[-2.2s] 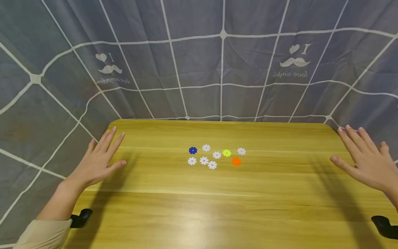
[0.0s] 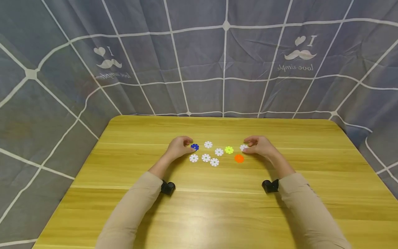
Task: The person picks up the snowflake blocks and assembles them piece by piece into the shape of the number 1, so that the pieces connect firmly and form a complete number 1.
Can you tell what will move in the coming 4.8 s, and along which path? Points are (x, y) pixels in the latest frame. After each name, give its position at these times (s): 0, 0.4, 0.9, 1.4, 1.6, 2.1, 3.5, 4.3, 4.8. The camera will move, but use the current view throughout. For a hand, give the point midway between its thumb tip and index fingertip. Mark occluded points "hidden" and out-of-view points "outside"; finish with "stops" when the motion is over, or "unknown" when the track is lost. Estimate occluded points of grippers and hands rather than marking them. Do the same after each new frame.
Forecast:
blue snowflake block: (195, 147) (195, 146) (195, 146) (194, 146) (195, 144) (197, 147) (204, 152) (209, 157) (210, 158)
white snowflake block: (244, 147) (244, 147) (244, 147) (243, 148) (243, 148) (244, 148) (228, 148) (219, 153) (218, 155)
left hand: (192, 146) (194, 148) (194, 147) (195, 146) (195, 146) (197, 149) (205, 153) (209, 157) (209, 156)
right hand: (242, 146) (239, 149) (240, 149) (240, 149) (240, 150) (240, 150) (226, 148) (219, 154) (218, 158)

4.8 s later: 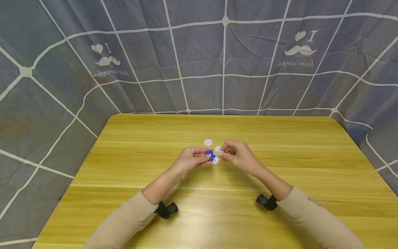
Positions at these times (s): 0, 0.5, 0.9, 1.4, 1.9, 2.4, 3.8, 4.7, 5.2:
blue snowflake block: (210, 156) (210, 159) (210, 159) (212, 164) (213, 172) (215, 172) (213, 176) stops
white snowflake block: (218, 153) (218, 156) (217, 157) (218, 161) (216, 164) (219, 162) (216, 166) stops
orange snowflake block: hidden hidden hidden hidden hidden hidden (241, 158) (239, 159) (233, 159)
left hand: (209, 154) (209, 158) (210, 158) (212, 165) (214, 166) (217, 163) (215, 167) stops
right hand: (218, 155) (218, 159) (218, 160) (218, 164) (215, 162) (217, 158) (239, 159) (238, 157) (230, 158)

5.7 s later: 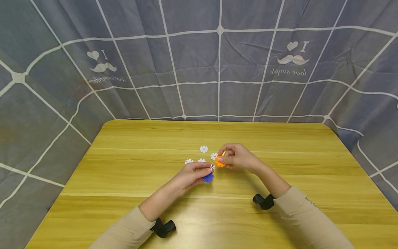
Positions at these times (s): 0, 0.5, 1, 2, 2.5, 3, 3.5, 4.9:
orange snowflake block: (220, 162) (218, 162) (216, 163) (215, 164) (213, 161) (211, 160) (210, 161) (207, 162)
right hand: (217, 159) (215, 159) (213, 160) (210, 160) (209, 156) (208, 156) (209, 158) (220, 150)

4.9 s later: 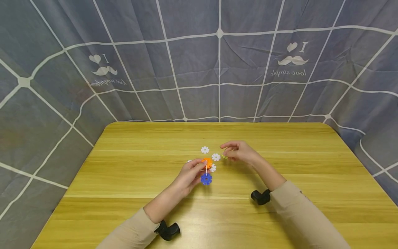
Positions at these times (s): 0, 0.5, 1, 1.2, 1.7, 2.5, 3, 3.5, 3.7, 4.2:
yellow snowflake block: (225, 156) (226, 155) (226, 154) (227, 154) (228, 158) (224, 154) (215, 154) stops
right hand: (220, 151) (224, 152) (223, 156) (223, 156) (225, 156) (222, 152) (213, 152) (212, 152) stops

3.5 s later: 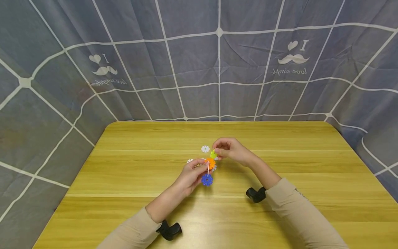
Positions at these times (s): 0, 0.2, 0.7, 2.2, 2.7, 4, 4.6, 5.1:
left hand: (207, 164) (208, 163) (208, 162) (207, 162) (206, 161) (213, 159) (212, 157) (206, 158)

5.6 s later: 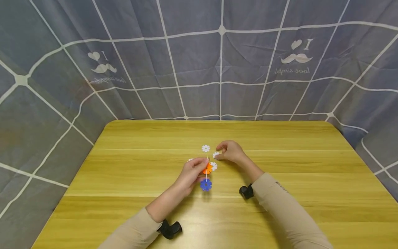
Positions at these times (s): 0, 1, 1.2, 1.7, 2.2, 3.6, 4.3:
blue snowflake block: (206, 185) (206, 186) (206, 185) (204, 187) (202, 187) (202, 191) (200, 194)
white snowflake block: (206, 176) (207, 177) (207, 177) (206, 178) (204, 179) (204, 183) (201, 186)
orange snowflake block: (208, 169) (209, 170) (210, 170) (210, 171) (208, 171) (206, 174) (203, 177)
yellow snowflake block: (208, 160) (210, 160) (210, 160) (211, 163) (208, 164) (208, 167) (203, 169)
white snowflake block: (216, 155) (216, 151) (213, 151) (211, 155) (209, 156) (209, 159) (204, 162)

